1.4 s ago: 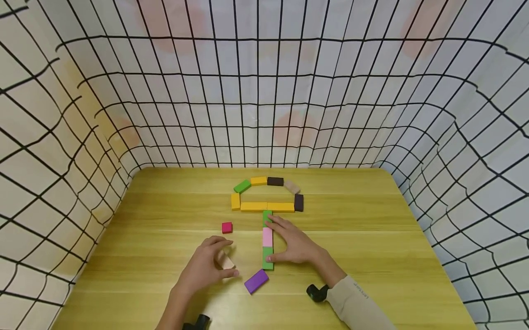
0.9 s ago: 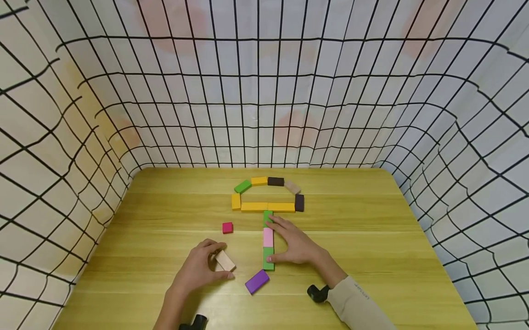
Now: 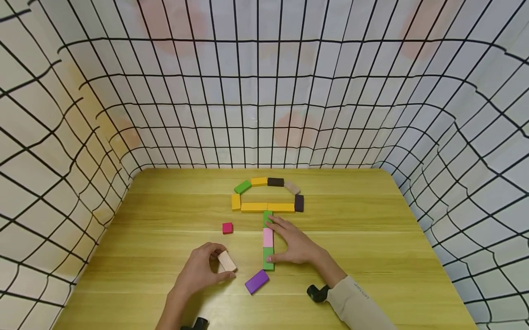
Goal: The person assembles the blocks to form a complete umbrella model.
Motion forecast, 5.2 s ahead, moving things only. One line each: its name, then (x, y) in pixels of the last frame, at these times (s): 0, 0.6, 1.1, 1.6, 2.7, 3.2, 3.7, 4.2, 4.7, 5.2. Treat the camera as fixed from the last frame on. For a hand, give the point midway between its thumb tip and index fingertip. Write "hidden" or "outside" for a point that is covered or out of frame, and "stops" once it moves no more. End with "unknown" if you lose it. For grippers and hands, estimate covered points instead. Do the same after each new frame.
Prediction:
plain wooden rectangular block: (227, 261) (237, 267) (237, 270) stops
left hand: (234, 263) (243, 267) (244, 271) (246, 272) (247, 270) (242, 258) (233, 234) (233, 228) (232, 229) (233, 232)

